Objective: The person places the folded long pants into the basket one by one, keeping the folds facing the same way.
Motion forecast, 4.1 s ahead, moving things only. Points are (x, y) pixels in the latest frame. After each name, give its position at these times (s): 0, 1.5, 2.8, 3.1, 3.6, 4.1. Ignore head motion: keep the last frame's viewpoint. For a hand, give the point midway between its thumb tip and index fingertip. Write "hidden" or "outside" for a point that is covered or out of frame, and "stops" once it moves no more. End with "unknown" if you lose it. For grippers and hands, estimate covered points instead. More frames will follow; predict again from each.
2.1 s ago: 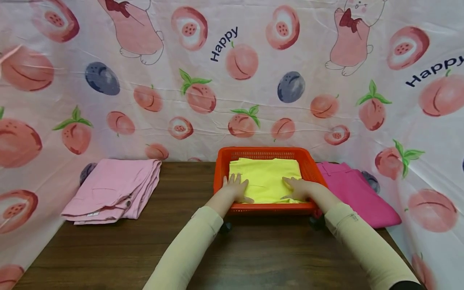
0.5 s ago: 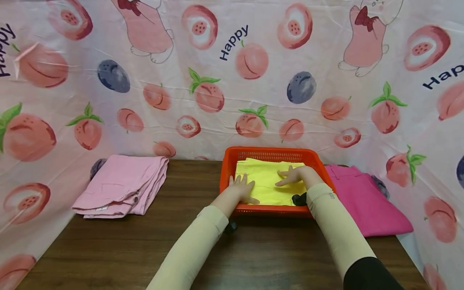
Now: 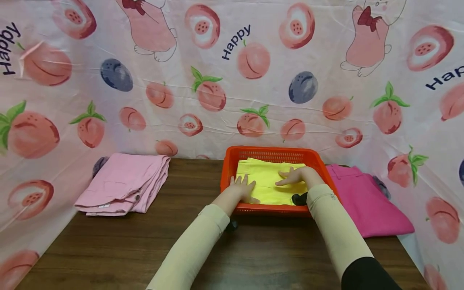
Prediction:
right hand: (269, 177) (274, 172) (284, 171) (288, 173) (298, 177) (309, 178)

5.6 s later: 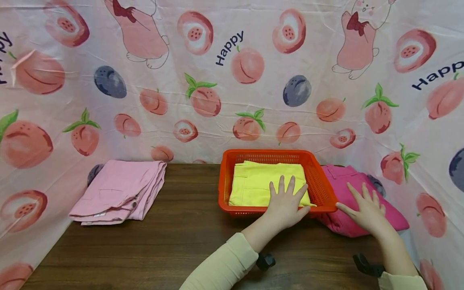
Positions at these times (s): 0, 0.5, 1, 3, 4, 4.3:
right hand: (333, 192) (346, 197) (358, 197) (385, 213) (380, 216) (380, 217)

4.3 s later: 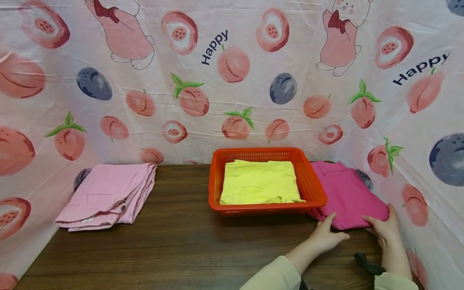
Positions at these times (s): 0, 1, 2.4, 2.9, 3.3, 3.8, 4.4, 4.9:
folded hot pink pants: (347, 194) (348, 197) (351, 202) (352, 203) (354, 201) (361, 198) (372, 192) (380, 187)
left hand: (333, 223) (329, 220) (329, 224) (330, 226) (333, 225) (338, 225) (347, 224) (351, 221)
right hand: (367, 210) (365, 206) (367, 199) (368, 196) (370, 194) (377, 189) (387, 188) (396, 187)

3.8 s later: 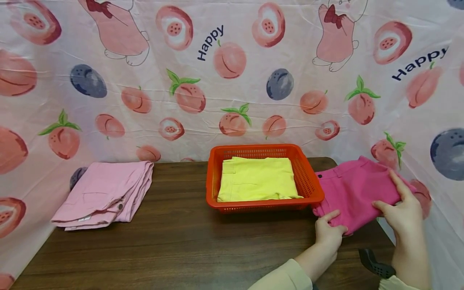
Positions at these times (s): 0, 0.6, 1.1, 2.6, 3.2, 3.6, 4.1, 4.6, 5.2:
folded hot pink pants: (358, 193) (368, 188) (376, 183) (364, 168) (347, 173) (346, 176) (349, 179) (354, 184) (360, 182)
left hand: (335, 220) (344, 220) (348, 216) (329, 194) (314, 194) (308, 189) (295, 176) stops
right hand: (373, 185) (383, 183) (392, 182) (381, 179) (363, 177) (364, 177) (368, 178) (372, 180) (379, 187)

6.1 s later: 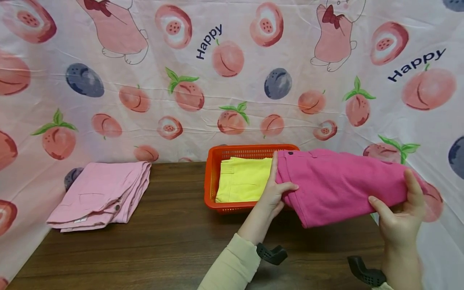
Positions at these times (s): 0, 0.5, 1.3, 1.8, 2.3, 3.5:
folded hot pink pants: (342, 184) (329, 181) (304, 172) (293, 170) (284, 169) (286, 166)
left hand: (279, 167) (279, 167) (261, 161) (251, 161) (246, 162) (217, 157)
right hand: (376, 183) (372, 177) (350, 166) (331, 163) (307, 160) (305, 147)

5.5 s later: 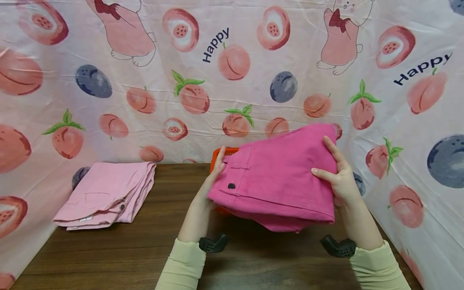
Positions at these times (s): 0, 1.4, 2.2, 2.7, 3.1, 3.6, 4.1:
folded hot pink pants: (281, 177) (265, 180) (252, 166) (254, 167) (261, 165) (266, 167) (268, 166)
left hand: (218, 153) (220, 154) (223, 142) (221, 135) (219, 142) (223, 148) (224, 151)
right hand: (309, 150) (288, 162) (270, 176) unknown

